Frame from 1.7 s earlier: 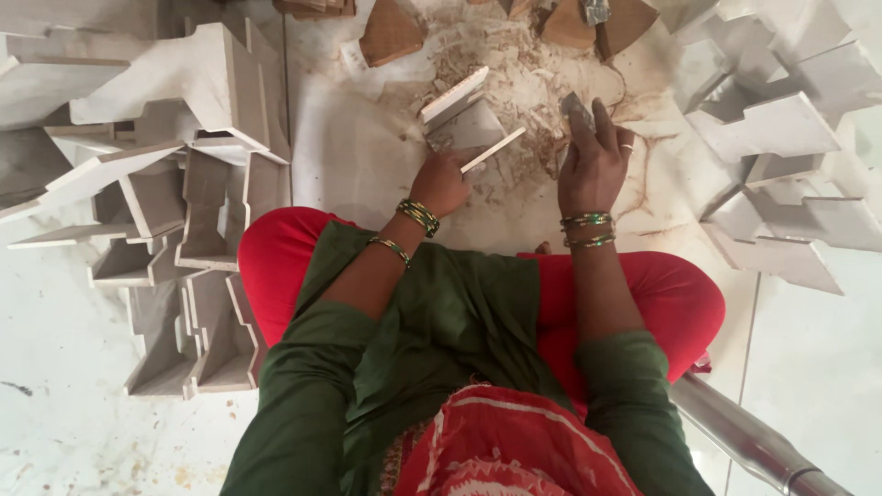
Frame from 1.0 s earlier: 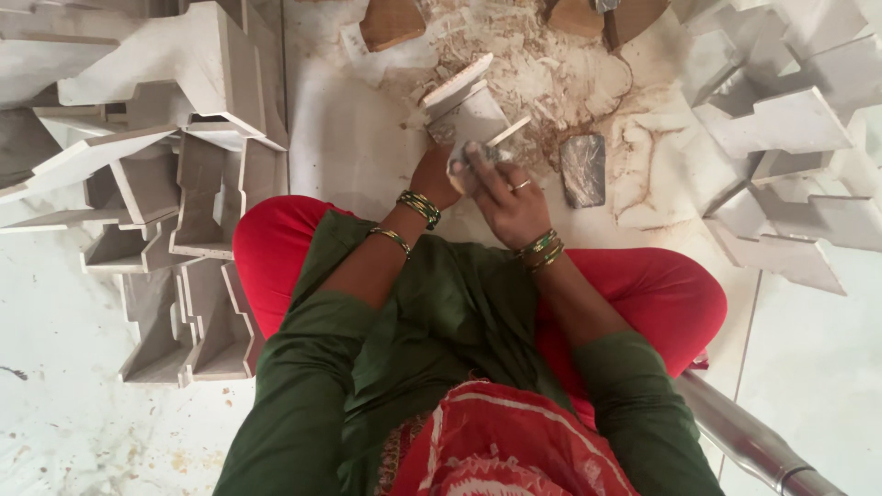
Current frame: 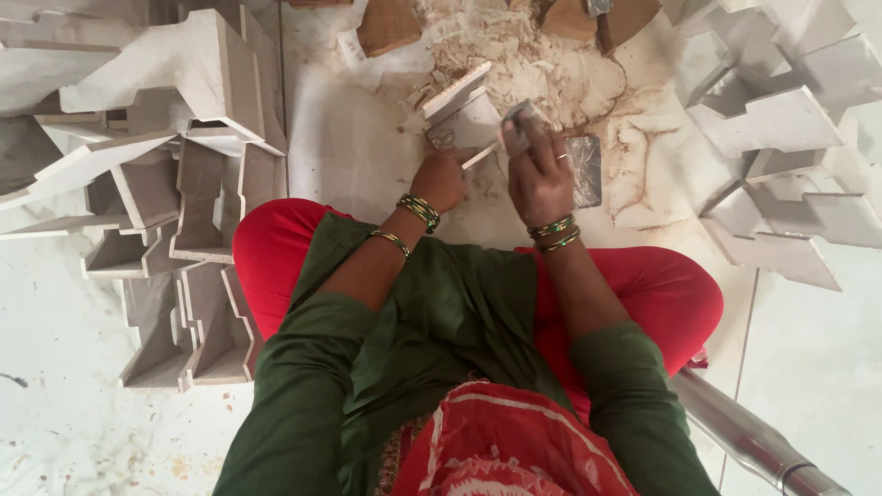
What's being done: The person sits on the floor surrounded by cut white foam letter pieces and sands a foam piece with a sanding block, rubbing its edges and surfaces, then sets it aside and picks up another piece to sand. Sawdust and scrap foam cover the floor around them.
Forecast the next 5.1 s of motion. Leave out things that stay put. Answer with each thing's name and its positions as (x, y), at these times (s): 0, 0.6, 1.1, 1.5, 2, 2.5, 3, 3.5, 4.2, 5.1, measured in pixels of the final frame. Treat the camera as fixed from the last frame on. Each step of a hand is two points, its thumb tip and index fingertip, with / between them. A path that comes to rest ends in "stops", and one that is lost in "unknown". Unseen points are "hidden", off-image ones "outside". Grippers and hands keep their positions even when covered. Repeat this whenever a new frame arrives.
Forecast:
grey sanding block: (520, 128) (464, 171) (459, 171) (469, 165) (536, 113) (531, 121) (508, 138) (462, 173) (519, 129) (469, 171)
left hand: (465, 171)/(482, 148) (477, 175)/(473, 160) (481, 177)/(479, 165) (476, 180)/(478, 160) (474, 170)/(486, 152) (476, 172)/(479, 161) (474, 173)/(482, 159) (477, 177)/(476, 169) (479, 173)/(485, 158) (482, 175)/(484, 164)
right hand: (519, 159)/(503, 138) (491, 194)/(469, 172) (480, 197)/(455, 175) (484, 185)/(463, 161) (544, 145)/(539, 112) (524, 158)/(518, 127) (509, 168)/(497, 149) (486, 194)/(467, 170) (517, 165)/(509, 139) (491, 187)/(472, 162)

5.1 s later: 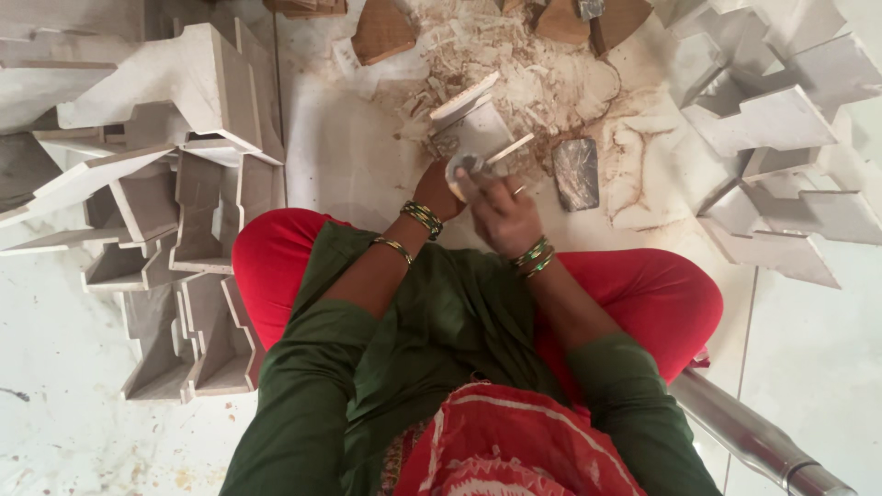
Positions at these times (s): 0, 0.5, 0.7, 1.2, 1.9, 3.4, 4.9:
white foam piece with upright panels: (474, 125) (473, 122) (474, 128) (474, 125) (452, 110) (455, 112) (448, 109)
grey sanding block: (466, 175) (480, 166) (579, 114) (555, 112) (473, 163) (502, 152) (513, 139)
left hand: (479, 179)/(481, 167) (473, 182)/(479, 165) (471, 177)/(481, 161) (480, 172)/(489, 152) (462, 159)/(478, 135) (452, 152)/(465, 140) (449, 152)/(468, 134)
right hand: (488, 191)/(469, 167) (490, 191)/(481, 182) (570, 130)/(572, 113) (560, 141)/(556, 109) (501, 180)/(473, 156) (517, 170)/(493, 146) (515, 166)/(491, 144)

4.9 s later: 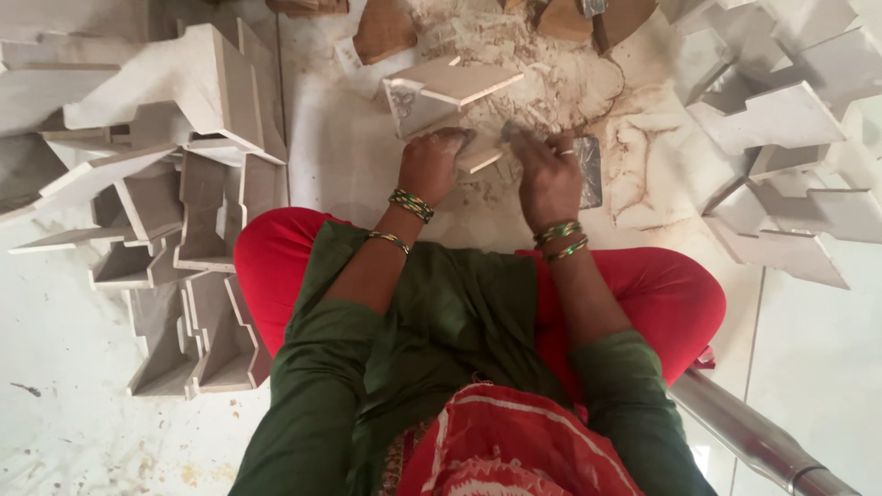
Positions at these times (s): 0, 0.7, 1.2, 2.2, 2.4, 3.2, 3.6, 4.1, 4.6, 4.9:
white foam piece with upright panels: (451, 107) (445, 106) (445, 104) (458, 117) (464, 121) (465, 120) (463, 120) (466, 121) (475, 128) (479, 136)
grey sanding block: (515, 138) (516, 130) (482, 147) (489, 161) (518, 151) (571, 129) (497, 152) (485, 169) (481, 196) (479, 197)
left hand: (452, 151)/(471, 133) (454, 153)/(471, 128) (453, 154)/(471, 133) (470, 172)/(483, 152) (469, 169)/(487, 150) (464, 166)/(490, 141) (468, 167)/(475, 153) (472, 181)/(477, 152) (467, 142)/(474, 94) (468, 149)/(494, 106)
right hand: (517, 165)/(494, 143) (524, 165)/(502, 133) (515, 170)/(488, 145) (518, 184)/(490, 159) (537, 173)/(508, 147) (591, 152)/(575, 121) (524, 173)/(500, 145) (501, 189)/(486, 163) (489, 204)/(479, 189) (505, 204)/(492, 191)

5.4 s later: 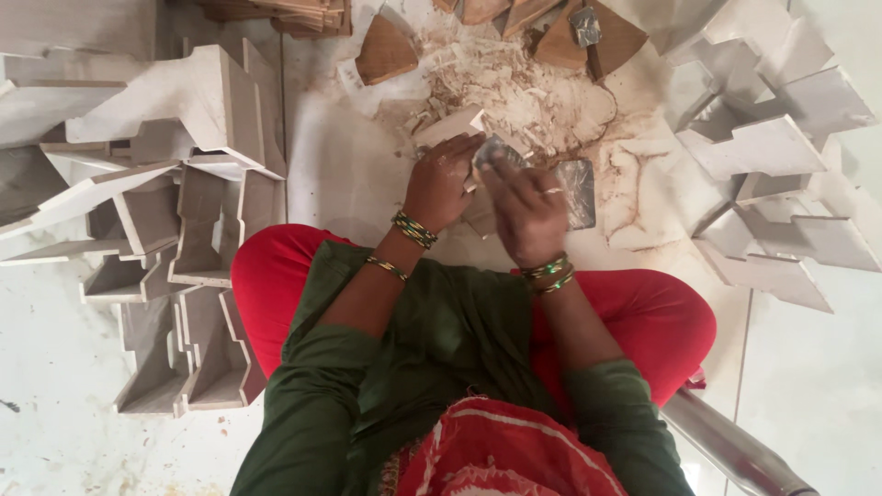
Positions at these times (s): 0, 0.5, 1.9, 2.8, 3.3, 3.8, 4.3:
grey sanding block: (498, 160) (501, 154) (526, 144) (483, 176) (476, 186) (487, 178) (517, 137)
right hand: (504, 187)/(488, 165) (501, 182)/(493, 161) (528, 169)/(518, 148) (508, 198)/(490, 172) (493, 205)/(475, 191) (509, 193)/(480, 173) (532, 167)/(510, 144)

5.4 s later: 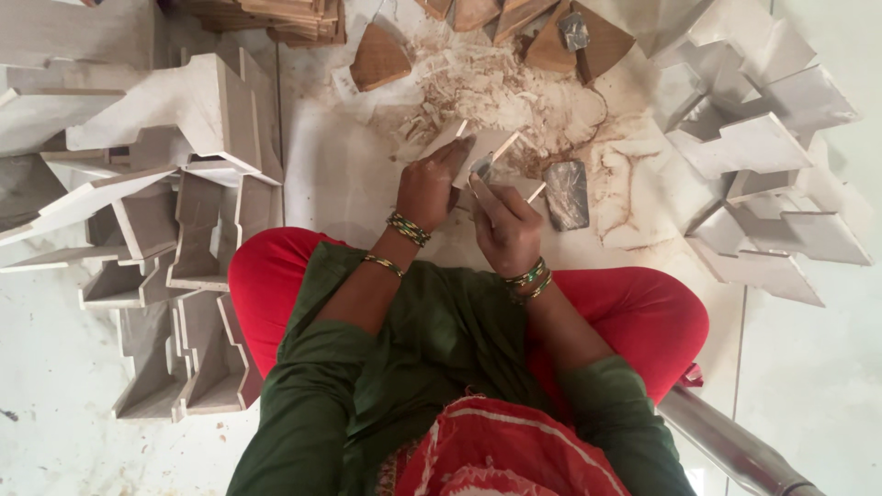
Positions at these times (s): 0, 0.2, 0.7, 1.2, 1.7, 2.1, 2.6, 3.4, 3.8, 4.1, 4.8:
grey sanding block: (481, 174) (521, 140) (513, 151) (529, 149) (516, 156) (512, 165) (486, 183) (488, 178) (501, 153) (494, 164) (517, 151)
left hand: (454, 183)/(471, 135) (455, 184)/(474, 137) (459, 185)/(472, 139) (464, 196)/(481, 149) (468, 189)/(475, 146) (465, 189)/(474, 147) (464, 186)/(467, 143) (464, 188)/(465, 143) (467, 192)/(468, 145) (470, 190)/(471, 146) (470, 200)/(477, 150)
right hand: (485, 197)/(481, 175) (510, 163)/(517, 139) (505, 170)/(507, 147) (528, 166)/(531, 134) (515, 172)/(511, 158) (509, 182)/(501, 169) (497, 202)/(480, 165) (495, 197)/(484, 156) (506, 189)/(494, 145) (504, 198)/(490, 158) (520, 185)/(506, 143)

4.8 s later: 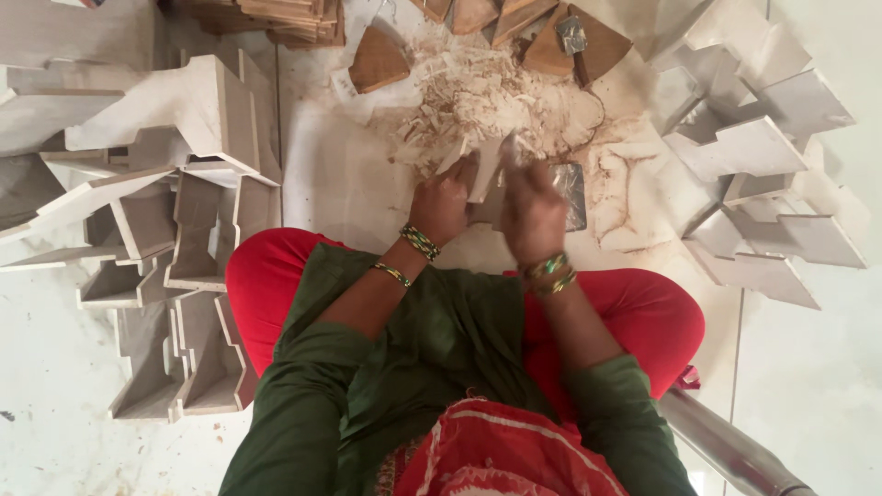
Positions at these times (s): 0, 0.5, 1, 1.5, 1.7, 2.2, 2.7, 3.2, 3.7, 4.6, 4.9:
white foam piece with upright panels: (487, 175) (497, 167) (497, 168) (481, 176) (489, 176) (490, 174) (482, 176) (476, 170) (477, 158) (482, 166) (487, 170)
grey sanding block: (514, 153) (482, 190) (480, 193) (518, 152) (569, 134) (548, 133) (504, 160) (503, 164) (478, 187) (530, 175) (521, 193)
left hand: (468, 201)/(475, 152) (469, 192)/(477, 146) (461, 191)/(475, 145) (462, 193)/(479, 144) (458, 192)/(481, 146) (461, 191)/(482, 143) (466, 194)/(480, 145) (459, 180)/(480, 143) (467, 182)/(482, 147) (460, 172)/(480, 138) (470, 179)/(489, 144)
right hand: (517, 186)/(504, 145) (499, 207)/(473, 178) (508, 207)/(477, 176) (536, 182)/(507, 154) (583, 157)/(566, 123) (564, 161)/(551, 133) (526, 180)/(508, 157) (518, 177)/(497, 168) (511, 195)/(486, 179) (537, 184)/(567, 131) (525, 174)/(536, 153)

